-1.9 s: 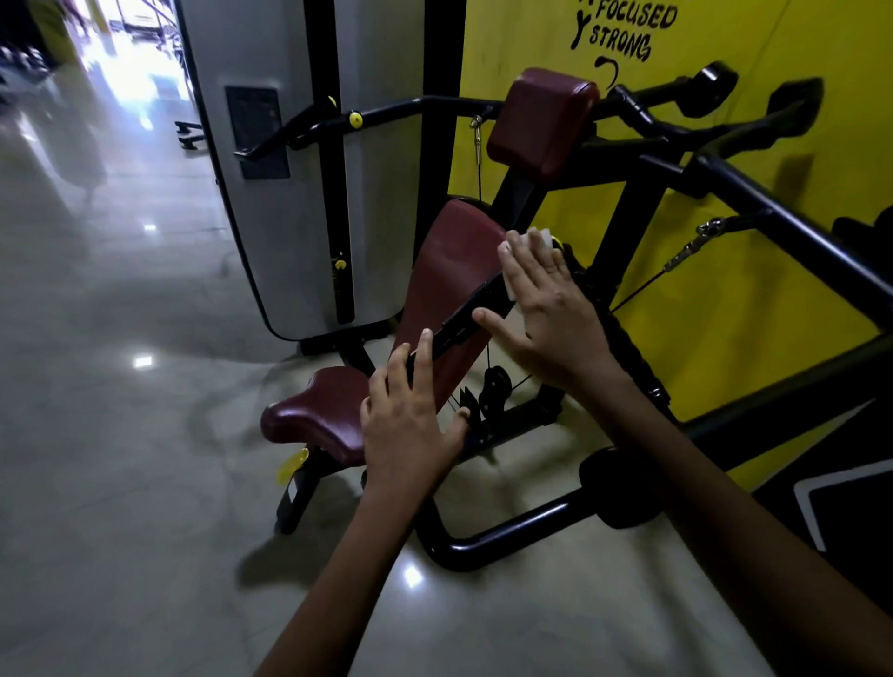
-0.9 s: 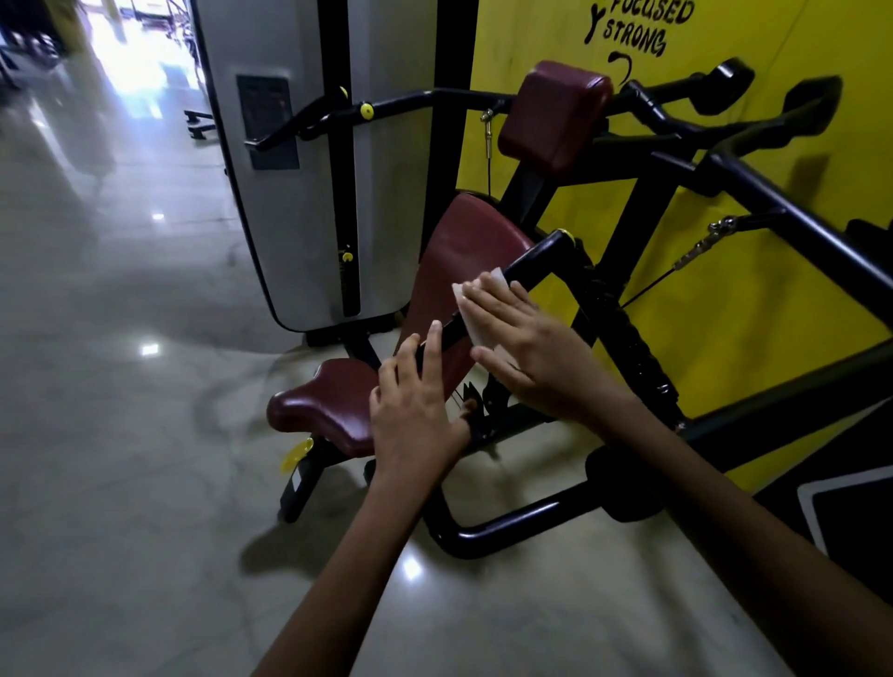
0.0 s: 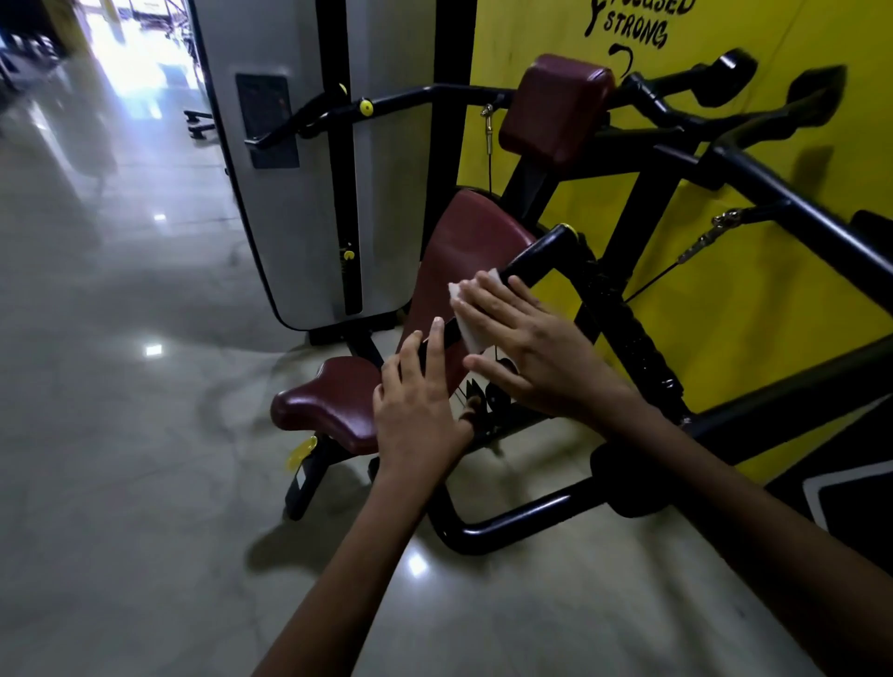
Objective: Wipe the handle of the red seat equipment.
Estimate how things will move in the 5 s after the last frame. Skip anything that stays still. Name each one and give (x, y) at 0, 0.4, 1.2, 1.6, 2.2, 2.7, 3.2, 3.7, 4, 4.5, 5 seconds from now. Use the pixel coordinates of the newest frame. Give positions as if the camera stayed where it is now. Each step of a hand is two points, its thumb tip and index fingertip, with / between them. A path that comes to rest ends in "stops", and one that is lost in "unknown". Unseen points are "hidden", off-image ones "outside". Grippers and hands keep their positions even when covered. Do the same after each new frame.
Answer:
white cleaning wipe: (470, 307) (476, 279) (477, 273) (512, 269) (565, 262) (542, 288) (497, 329) (468, 287) (485, 269) (477, 279) (470, 288)
left hand: (477, 390)/(430, 309) (478, 389)/(432, 308) (476, 389)/(431, 308) (475, 388)/(431, 310) (477, 387)/(431, 310) (476, 388)/(431, 313) (473, 390)/(430, 315) (477, 385)/(415, 313) stops
right hand: (461, 352)/(459, 291) (465, 326)/(470, 291) (500, 311)/(475, 286) (550, 230)/(536, 228) (570, 252)/(547, 262) (543, 283)/(553, 271) (506, 322)/(500, 320) (490, 328)/(462, 292) (499, 305)/(484, 281) (457, 311)/(457, 285) (480, 307)/(472, 287)

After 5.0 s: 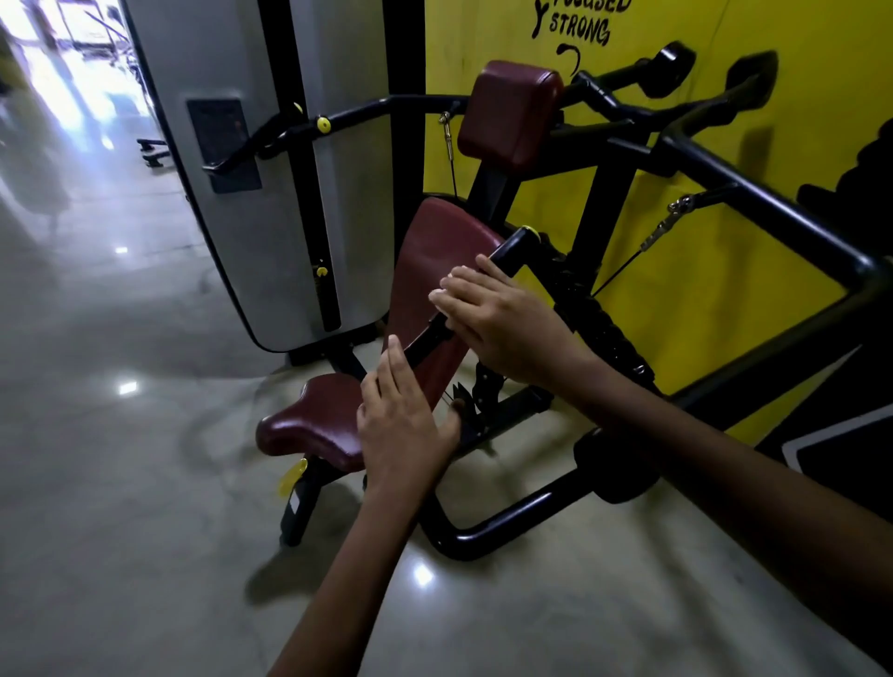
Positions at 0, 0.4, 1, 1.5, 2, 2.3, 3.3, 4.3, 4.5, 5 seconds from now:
white cleaning wipe: (441, 297) (459, 273) (492, 249) (549, 225) (535, 259) (543, 244) (549, 275) (547, 267) (560, 293) (566, 295)
left hand: (458, 392)/(386, 327) (461, 393)/(388, 329) (458, 399)/(392, 338) (515, 323)/(479, 259) (507, 328)/(479, 261) (507, 321)/(477, 257) (501, 329)/(476, 258) (510, 319)/(479, 257) stops
right hand: (452, 315)/(444, 296) (477, 294)/(461, 272) (531, 275)/(502, 245) (573, 240)/(553, 216) (552, 279)/(529, 253) (552, 278)/(527, 246) (576, 291)/(550, 274) (574, 298)/(547, 264) (591, 318)/(559, 294) (598, 322)/(571, 289)

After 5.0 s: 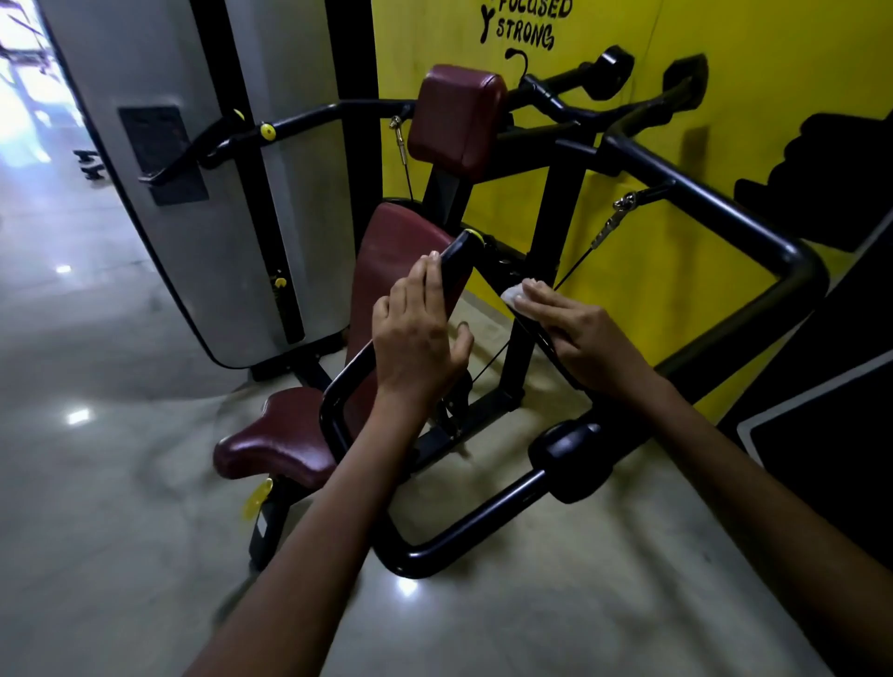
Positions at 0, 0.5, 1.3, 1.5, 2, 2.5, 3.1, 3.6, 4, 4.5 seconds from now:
white cleaning wipe: (513, 296) (514, 281) (527, 294) (514, 297) (515, 302) (524, 306) (518, 302) (532, 333) (541, 338) (562, 362)
left hand: (458, 323)/(424, 264) (459, 326)/(425, 268) (485, 278)/(465, 202) (476, 291)/(459, 228) (439, 293)/(444, 248) (446, 291)/(439, 236) (445, 299)/(428, 243) (437, 300)/(424, 245) stops
right hand: (546, 321)/(518, 290) (545, 308)/(516, 277) (560, 325)/(532, 288) (545, 335)/(510, 294) (545, 338)/(512, 305) (561, 335)/(528, 304) (547, 342)/(510, 303) (564, 364)/(525, 341) (578, 374)/(534, 347) (607, 398)/(562, 383)

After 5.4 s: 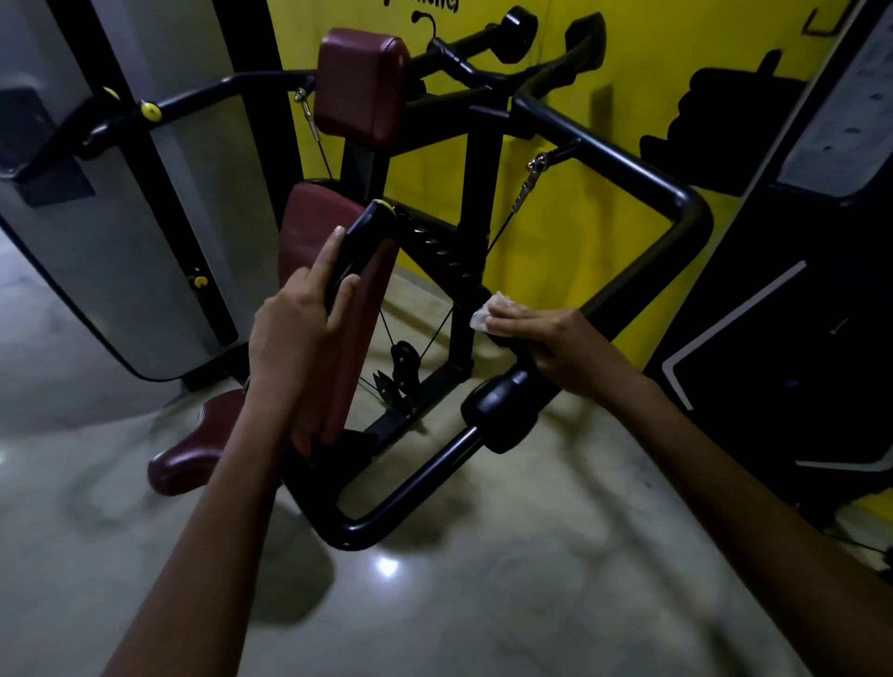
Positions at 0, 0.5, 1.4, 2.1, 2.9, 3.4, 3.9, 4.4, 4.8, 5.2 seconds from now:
white cleaning wipe: (488, 314) (506, 306) (486, 289) (421, 229) (505, 300) (480, 314) (479, 301) (454, 275) stops
left hand: (351, 274)/(333, 220) (352, 273)/(336, 218) (352, 271)/(329, 225) (353, 271)/(324, 231) (363, 271)/(325, 225) (358, 269)/(311, 249) (352, 286)/(321, 231) (365, 299)/(333, 233) (370, 304)/(332, 241) (368, 303)/(333, 240)
right hand: (520, 346)/(489, 321) (513, 303)/(497, 308) (477, 286)/(456, 290) (419, 228)/(401, 229) (513, 306)/(493, 298) (524, 350)/(482, 322) (504, 307)/(471, 287) (478, 286)/(444, 266) stops

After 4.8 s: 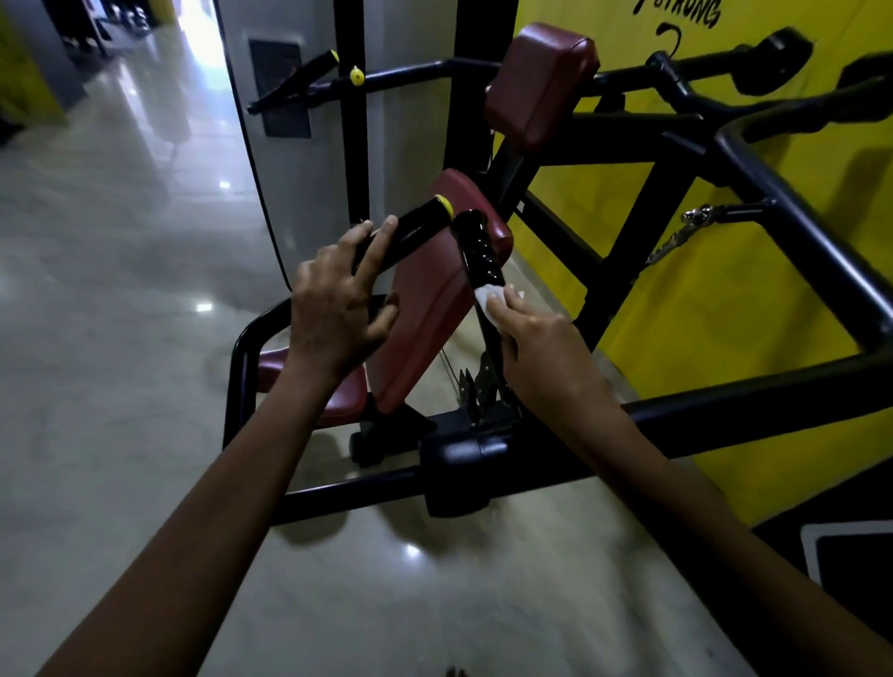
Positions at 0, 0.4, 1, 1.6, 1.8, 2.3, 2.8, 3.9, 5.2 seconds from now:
white cleaning wipe: (490, 299) (486, 298) (470, 264) (474, 267) (464, 244) (463, 252) (464, 262) (335, 225) outside
left hand: (393, 298)/(383, 223) (392, 296)/(384, 223) (390, 296)/(382, 219) (389, 297)/(378, 217) (390, 297)/(379, 218) (389, 297)/(378, 220) (387, 296)/(378, 221) (321, 301)/(278, 273) outside
right hand: (511, 325)/(487, 283) (506, 323)/(481, 285) (487, 284)/(452, 256) (495, 284)/(464, 252) (485, 266)/(446, 244) (484, 272)/(446, 244) (489, 274)/(452, 273) (375, 208)/(337, 194) outside

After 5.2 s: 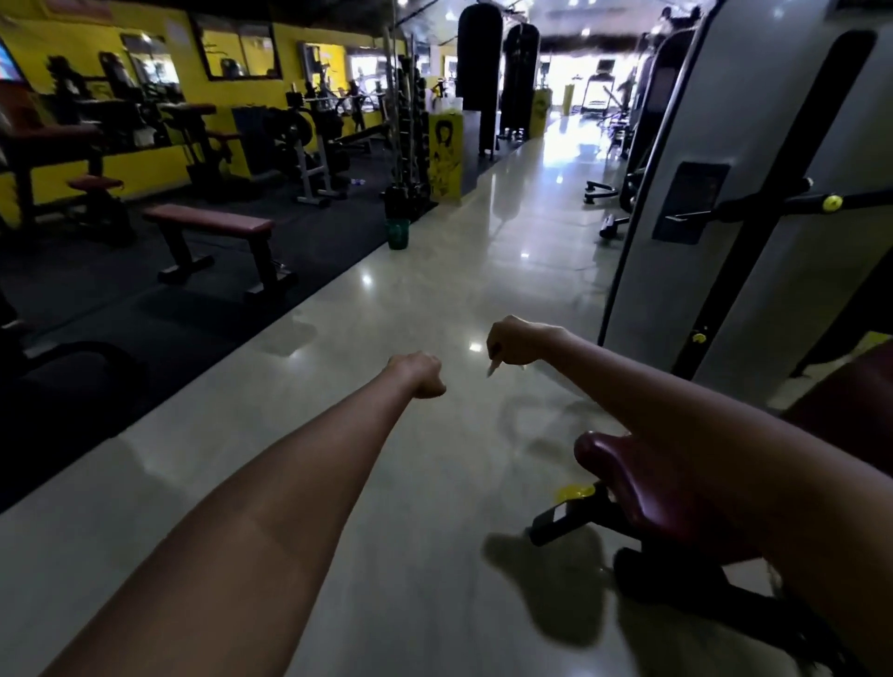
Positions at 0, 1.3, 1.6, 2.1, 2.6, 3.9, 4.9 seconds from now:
white cleaning wipe: (495, 364) (615, 237) (690, 214) (735, 197) (741, 198) (763, 194) (794, 180)
left hand: (439, 382)/(428, 371) (579, 238)/(579, 239) (634, 232)/(644, 228) (690, 231)/(696, 228) (690, 232)/(705, 219) (758, 215)/(776, 192) (761, 214)/(783, 203)
right hand: (502, 355)/(501, 361) (624, 233)/(623, 237) (701, 215)/(697, 218) (740, 213)/(732, 196) (740, 211)/(741, 199) (762, 212)/(761, 192) (788, 197)/(795, 179)

